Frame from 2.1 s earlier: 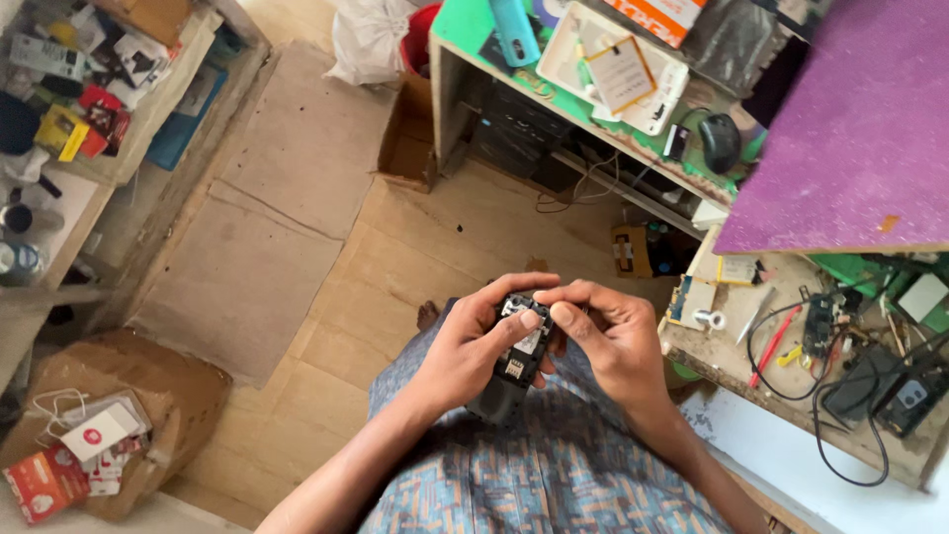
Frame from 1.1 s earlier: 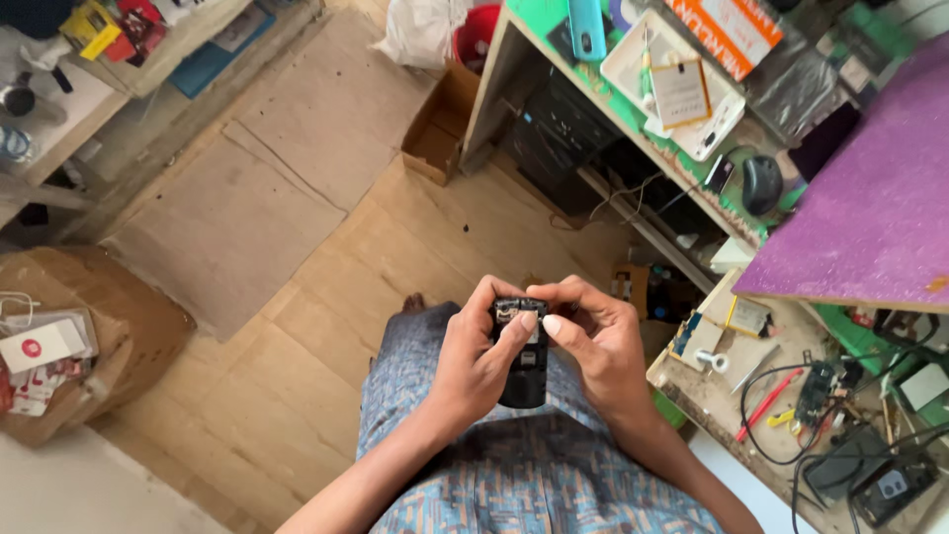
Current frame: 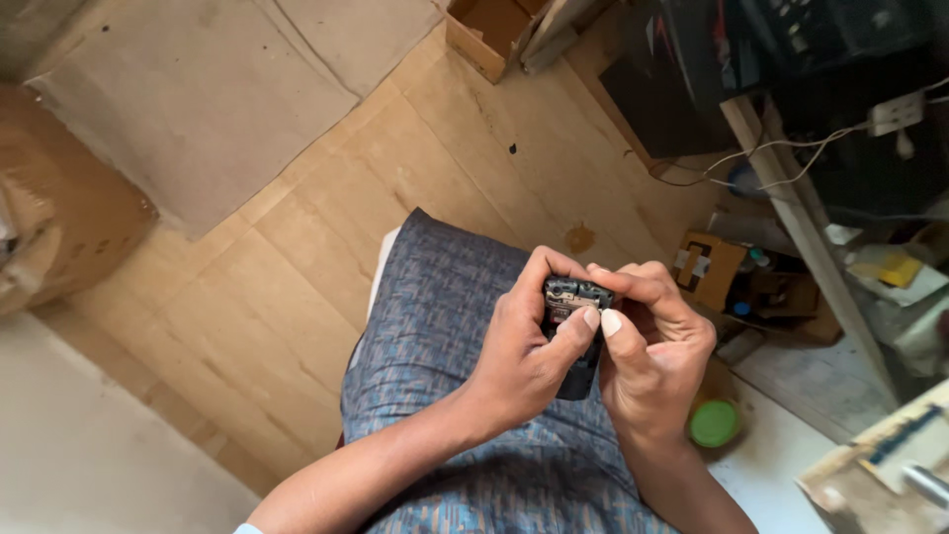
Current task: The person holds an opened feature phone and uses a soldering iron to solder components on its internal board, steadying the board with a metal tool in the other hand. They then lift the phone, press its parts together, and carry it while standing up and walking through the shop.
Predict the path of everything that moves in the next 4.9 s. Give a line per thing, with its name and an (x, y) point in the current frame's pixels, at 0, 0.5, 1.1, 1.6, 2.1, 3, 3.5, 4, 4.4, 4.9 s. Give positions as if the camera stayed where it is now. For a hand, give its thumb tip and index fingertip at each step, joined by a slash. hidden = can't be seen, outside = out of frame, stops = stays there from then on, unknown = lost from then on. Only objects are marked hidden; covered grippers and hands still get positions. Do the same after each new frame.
black opened feature phone: (575, 335) (601, 457) (576, 513) (538, 531) (607, 530) outside outside outside outside outside
left hand: (596, 306)/(582, 285) (620, 435)/(613, 420) (600, 485)/(605, 470) (565, 506)/(567, 495) (640, 518)/(632, 512) outside outside outside outside outside
right hand: (603, 312)/(602, 277) (637, 457)/(638, 424) outside unknown

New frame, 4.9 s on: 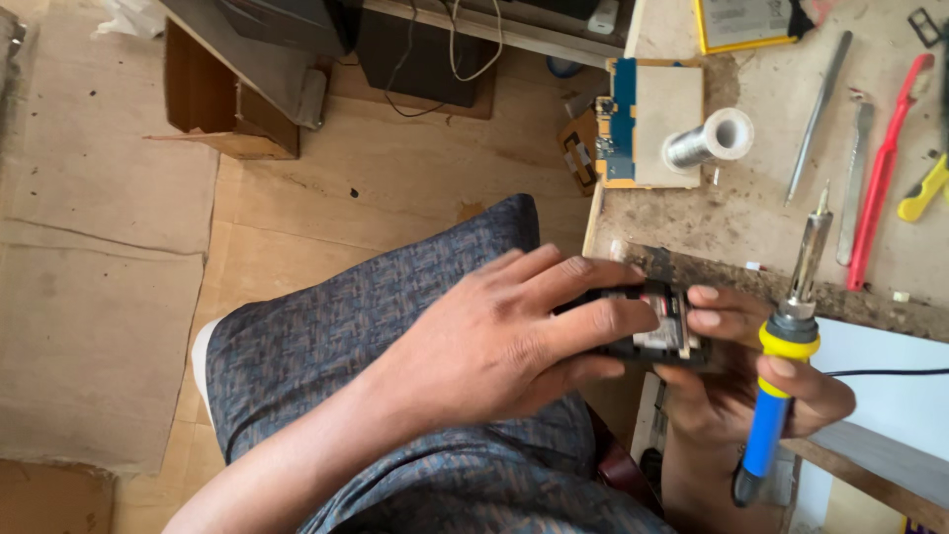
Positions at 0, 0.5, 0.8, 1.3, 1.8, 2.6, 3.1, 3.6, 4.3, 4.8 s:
black opened feature phone: (630, 319) (628, 285) (625, 269) (626, 255) (632, 246) (625, 250) stops
yellow and blue soldering iron: (786, 349) (778, 324) (791, 345) (879, 366) (858, 399) (803, 391) (798, 387) (801, 385) (796, 389) (794, 379)
left hand: (610, 374)/(650, 321) (611, 334)/(684, 290) (586, 312)/(669, 280) (617, 300)/(673, 292) (633, 301)/(689, 288) (617, 298)/(687, 293) (623, 300)/(686, 290) (631, 305)/(682, 289) (628, 304)/(679, 289) (621, 304)/(689, 290)
right hand: (662, 372)/(769, 365) (656, 332)/(757, 329) (753, 389)/(807, 361) (842, 375)/(920, 358) (920, 464)/(886, 386) (837, 444)/(808, 376) (839, 436)/(804, 367) (840, 427)/(813, 364) (859, 448)/(816, 384) (851, 430)/(814, 373)

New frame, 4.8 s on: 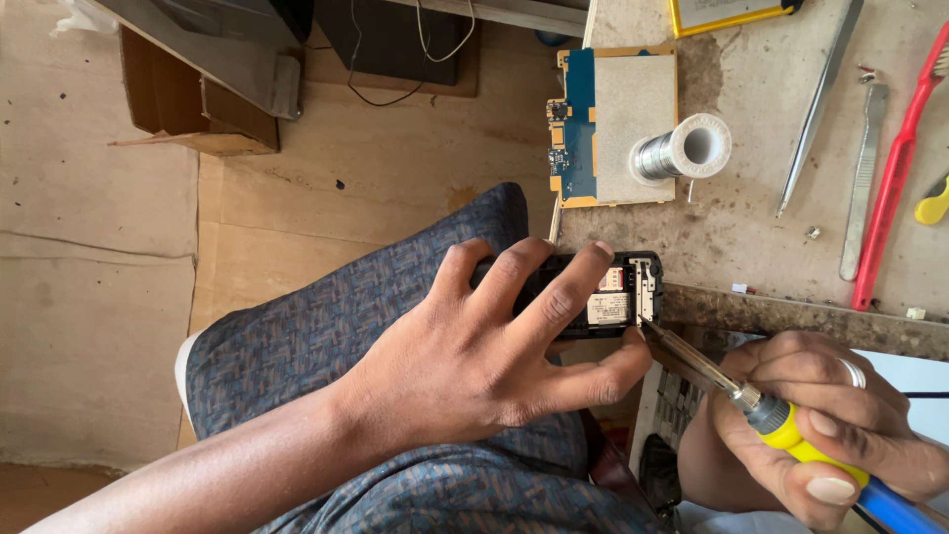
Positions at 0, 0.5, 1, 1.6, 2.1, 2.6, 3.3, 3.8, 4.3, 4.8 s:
black opened feature phone: (574, 295) (574, 295) (574, 295) (576, 294) (577, 294) (577, 294) (578, 295) (578, 295) (577, 295) (647, 321)
yellow and blue soldering iron: (784, 427) (783, 428) (807, 437) (799, 432) (797, 431) (794, 431) (788, 434) (786, 434) (807, 437) outside
left hand: (575, 356)/(649, 347) (570, 350)/(649, 346) (568, 349)/(647, 347) (567, 349)/(652, 347) (567, 347)/(651, 347) (569, 340)/(641, 348) (563, 346)/(646, 340) (561, 353)/(656, 341) (548, 354)/(654, 340) (636, 363)/(765, 386)
right hand: (848, 497)/(808, 418) (854, 506)/(819, 427) (870, 515)/(829, 417) (860, 504)/(811, 417) (866, 500)/(811, 410) (842, 492)/(809, 422) (856, 515)/(808, 434) (840, 502)/(796, 418) (862, 523)/(827, 430) outside/(919, 429)

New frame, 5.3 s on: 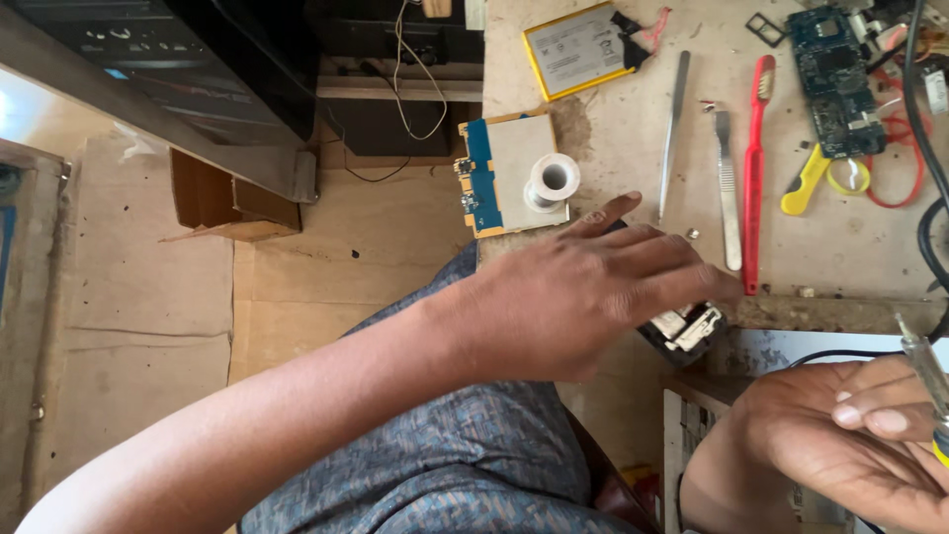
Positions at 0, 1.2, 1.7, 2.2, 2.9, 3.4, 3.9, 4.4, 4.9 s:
black opened feature phone: (664, 304) (642, 287) (642, 287) (642, 287) (637, 248) (634, 236) stops
yellow and blue soldering iron: (942, 438) hidden hidden (903, 426) (727, 332) (840, 355) (862, 363) (826, 401) (799, 399)
long metal tweezers: (673, 133) hidden hidden (599, 399) (535, 383) (547, 316) (557, 305) (561, 322) (568, 340)
left hand: (615, 306)/(735, 279) (739, 96)/(736, 74) (702, 305)/(689, 269) (642, 471)/(641, 457) (607, 399)/(592, 369) (604, 311)/(599, 304) (607, 304)/(604, 297) (607, 310)/(608, 296) (606, 319)/(608, 299)
right hand: outside/(880, 430) outside unknown

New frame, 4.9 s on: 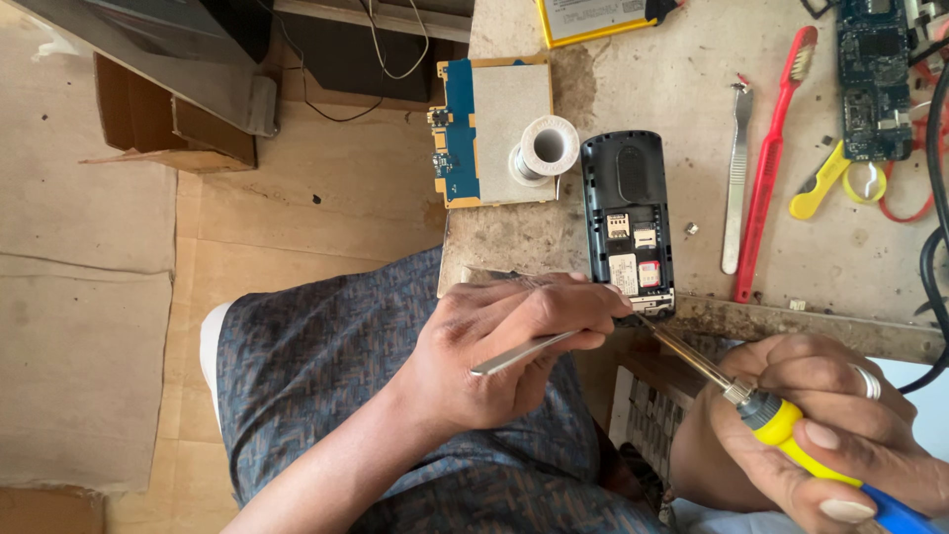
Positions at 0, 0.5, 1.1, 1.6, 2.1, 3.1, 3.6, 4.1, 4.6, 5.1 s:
right hand: (856, 515)/(814, 424) (846, 518)/(812, 424) (843, 514)/(802, 416) (838, 516)/(802, 421) (850, 512)/(804, 426) (850, 505)/(795, 418) (854, 516)/(793, 424) (858, 513)/(796, 421) (838, 507)/(787, 413) (850, 505)/(809, 424)

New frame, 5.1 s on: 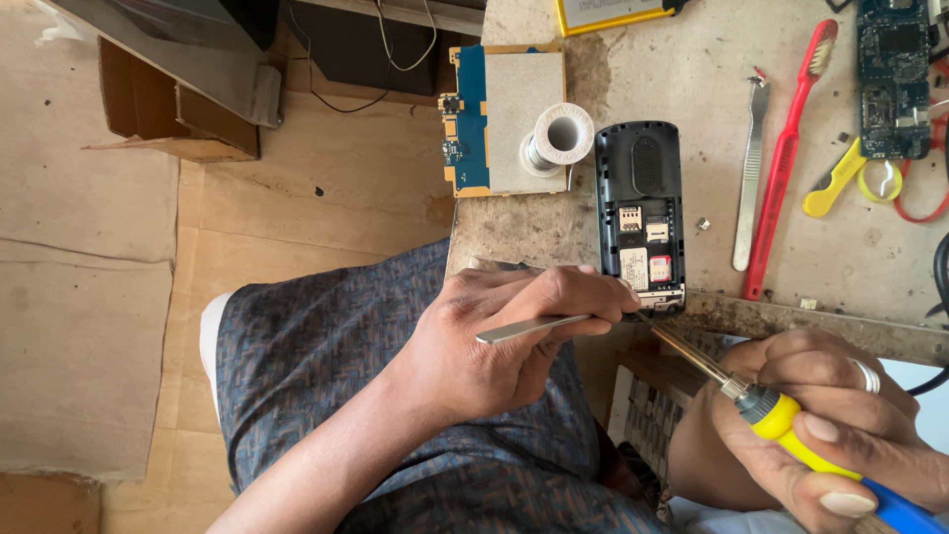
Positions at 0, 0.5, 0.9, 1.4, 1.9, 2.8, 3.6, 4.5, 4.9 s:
black opened feature phone: (641, 218) (641, 218) (641, 218) (641, 218) (641, 218) (641, 218) (639, 223) (641, 239) (644, 239)
yellow and blue soldering iron: (777, 417) (775, 417) (795, 420) (802, 420) (804, 421) (874, 417) (763, 326) (772, 330) (780, 328)
long metal tweezers: (549, 322) (546, 323) (549, 321) (550, 322) (550, 322) (549, 321) (551, 320) (513, 303) (550, 322)
left hand: (584, 313)/(602, 312) (591, 321)/(606, 312) (593, 323)/(607, 311) (591, 322)/(607, 312) (594, 320)/(605, 312) (593, 320)/(604, 312) (598, 332)/(602, 308) (575, 311)/(578, 303) (605, 330)/(609, 313)
right hand: (861, 505)/(819, 423) (865, 517)/(831, 431) (877, 510)/(823, 419) (869, 507)/(842, 420) (873, 513)/(841, 423) (921, 503)/(907, 412) (587, 335)/(713, 343) (609, 321)/(717, 347) (617, 324)/(727, 348)

